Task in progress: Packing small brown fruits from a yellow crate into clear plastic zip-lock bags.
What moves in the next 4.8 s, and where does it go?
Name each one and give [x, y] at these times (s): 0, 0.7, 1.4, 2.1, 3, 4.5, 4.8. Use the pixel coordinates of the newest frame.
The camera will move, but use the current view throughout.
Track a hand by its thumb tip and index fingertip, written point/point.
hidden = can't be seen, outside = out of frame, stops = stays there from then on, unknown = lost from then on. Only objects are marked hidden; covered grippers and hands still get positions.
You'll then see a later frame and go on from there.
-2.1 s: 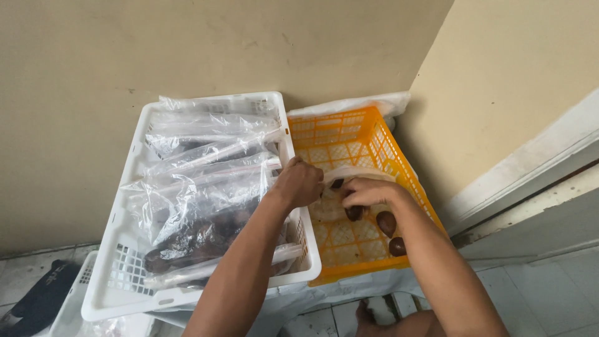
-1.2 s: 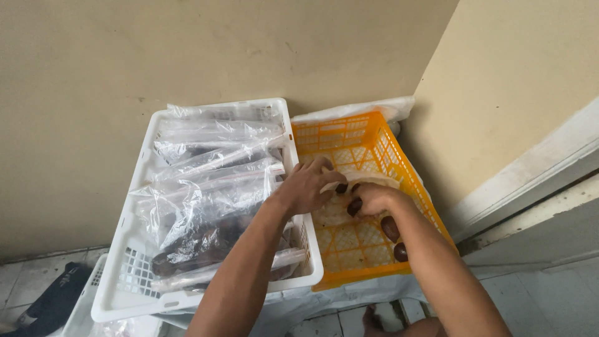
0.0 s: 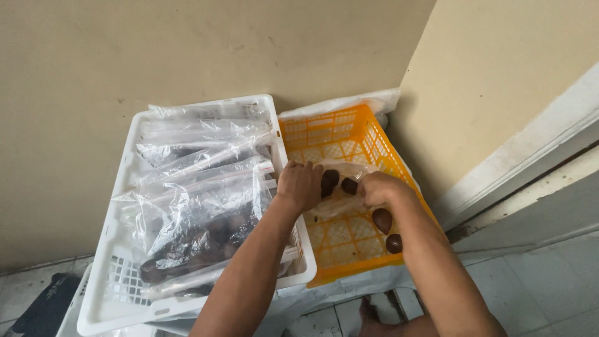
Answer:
small brown fruit: [382, 220] [372, 212] [334, 204] [334, 204] [334, 204] [330, 207] [330, 209]
small brown fruit: [394, 243] [394, 243] [394, 243] [394, 243] [402, 245] [345, 192] [344, 195]
right hand: [366, 207]/[363, 198] [353, 206]/[359, 203] [350, 184]/[349, 179] [353, 192]/[357, 196] [391, 260]/[391, 248] [361, 192]/[375, 169] [371, 170]/[374, 161]

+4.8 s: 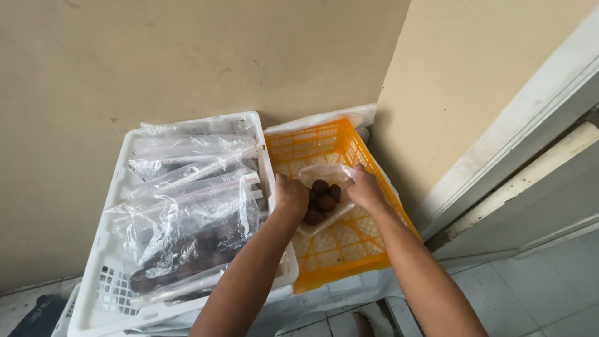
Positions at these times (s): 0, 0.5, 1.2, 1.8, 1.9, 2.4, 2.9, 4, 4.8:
clear zip-lock bag: [324, 197] [325, 181] [328, 184] [327, 190] [328, 189] [333, 185] [332, 184] [330, 185] [331, 195]
left hand: [300, 192]/[298, 196] [301, 169]/[295, 160] [287, 189]/[289, 191] [291, 187]/[289, 181] [298, 186]/[298, 175] [316, 227]/[321, 223] [308, 215]/[306, 220] [309, 221]/[311, 223] [315, 191]/[296, 163]
right hand: [350, 179]/[353, 171] [347, 179]/[352, 170] [355, 162]/[353, 149] [346, 174]/[355, 154] [346, 171]/[348, 161] [331, 200]/[327, 197] [339, 211]/[313, 192] [319, 213]/[318, 196] [360, 178]/[362, 169]

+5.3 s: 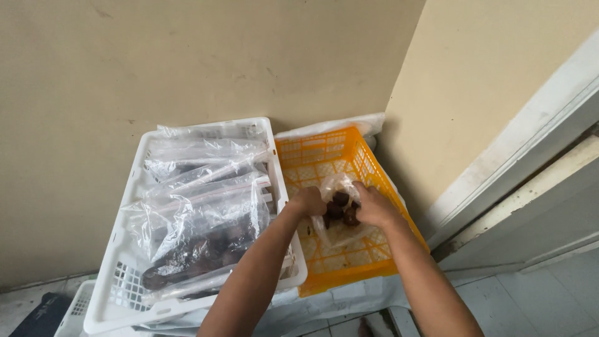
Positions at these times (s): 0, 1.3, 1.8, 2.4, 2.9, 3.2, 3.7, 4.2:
clear zip-lock bag: [340, 211] [328, 180] [330, 183] [332, 193] [330, 197] [328, 190] [331, 183] [329, 184]
left hand: [328, 206]/[316, 199] [290, 159]/[289, 157] [311, 181]/[307, 170] [306, 169]/[301, 162] [311, 171]/[303, 164] [288, 163]/[290, 155] [297, 164]/[292, 159] [288, 163]/[287, 158]
right hand: [358, 212]/[354, 184] [370, 169]/[369, 170] [358, 170]/[361, 169] [363, 172]/[365, 164] [352, 184]/[348, 174] [362, 178]/[360, 170] [374, 163]/[373, 167] [373, 174]/[377, 170]

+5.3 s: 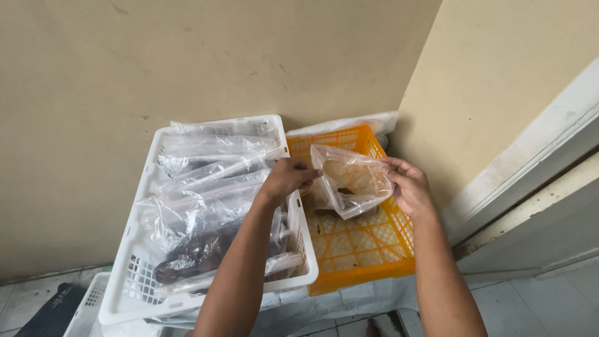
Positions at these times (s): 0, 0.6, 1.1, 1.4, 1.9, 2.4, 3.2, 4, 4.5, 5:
clear zip-lock bag: [348, 183] [345, 186] [348, 174] [349, 178] [342, 175] [339, 150] [343, 156] [351, 184] [351, 201] [366, 220]
left hand: [318, 174]/[311, 174] [297, 162]/[295, 160] [305, 144]/[308, 147] [318, 161]/[317, 156] [291, 150]/[287, 146] [282, 129]/[278, 128] [288, 134]/[293, 134] [300, 178]/[295, 172] [282, 206]/[281, 201] [321, 240]/[318, 230]
right hand: [383, 170]/[383, 158] [411, 171]/[410, 160] [412, 159]/[404, 155] [397, 166]/[391, 159] [392, 167]/[396, 160] [401, 117]/[398, 109] [401, 153]/[403, 150] [399, 199]/[396, 188] [424, 212]/[426, 204] [415, 227]/[411, 216]

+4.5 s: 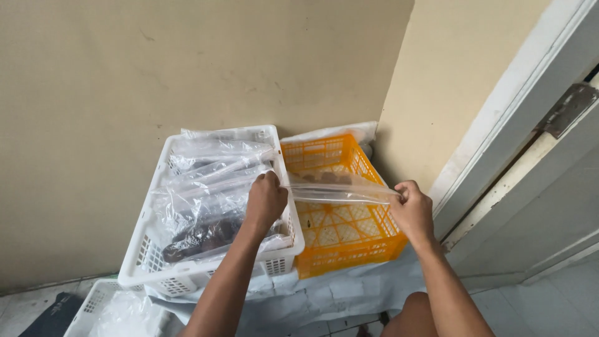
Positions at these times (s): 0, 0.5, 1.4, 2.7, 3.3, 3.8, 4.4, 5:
clear zip-lock bag: [335, 188] [346, 199] [337, 206] [336, 210] [339, 216] [341, 191] [329, 137] [334, 162]
left hand: [277, 192]/[276, 188] [308, 210]/[306, 206] [290, 208]/[285, 202] [276, 221]/[279, 220] [269, 240]/[279, 233] [284, 189]/[292, 187] [290, 96]/[287, 94] [298, 159]/[291, 160]
right hand: [397, 197]/[398, 190] [388, 207]/[385, 199] [379, 215]/[385, 203] [402, 213]/[397, 208] [400, 241]/[406, 244] [420, 194]/[420, 192] [391, 99]/[390, 100] [423, 162]/[419, 166]

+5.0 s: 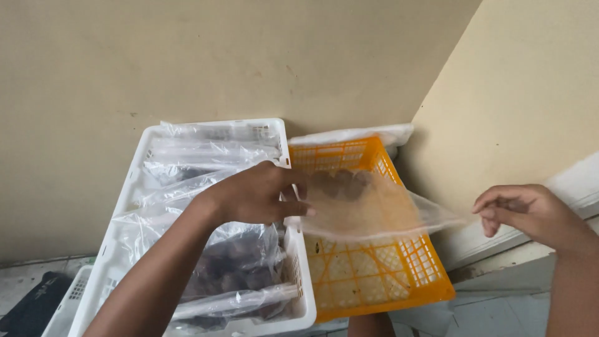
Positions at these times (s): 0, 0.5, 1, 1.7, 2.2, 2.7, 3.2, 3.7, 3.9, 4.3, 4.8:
clear zip-lock bag: [360, 204] [355, 239] [354, 240] [353, 241] [349, 247] [351, 251] [371, 254] [368, 264] [375, 289] [369, 264] [354, 253]
left hand: [312, 212]/[302, 204] [336, 195]/[336, 185] [343, 250]/[329, 246] [332, 251]/[328, 239] [348, 313]/[340, 295] [342, 300]/[334, 286] [337, 299]/[341, 286] [297, 289]/[308, 279] [321, 334]/[326, 319] [362, 220]/[360, 194] [349, 263]/[327, 249]
right hand: [484, 211]/[476, 215] [362, 214]/[360, 214] [360, 242]/[364, 243] [369, 241]/[371, 242] [399, 306]/[398, 303] [399, 274]/[388, 276] [460, 222]/[447, 206] [457, 278]/[446, 270] [463, 323]/[443, 312] [390, 224]/[379, 199] [375, 249]/[379, 244]

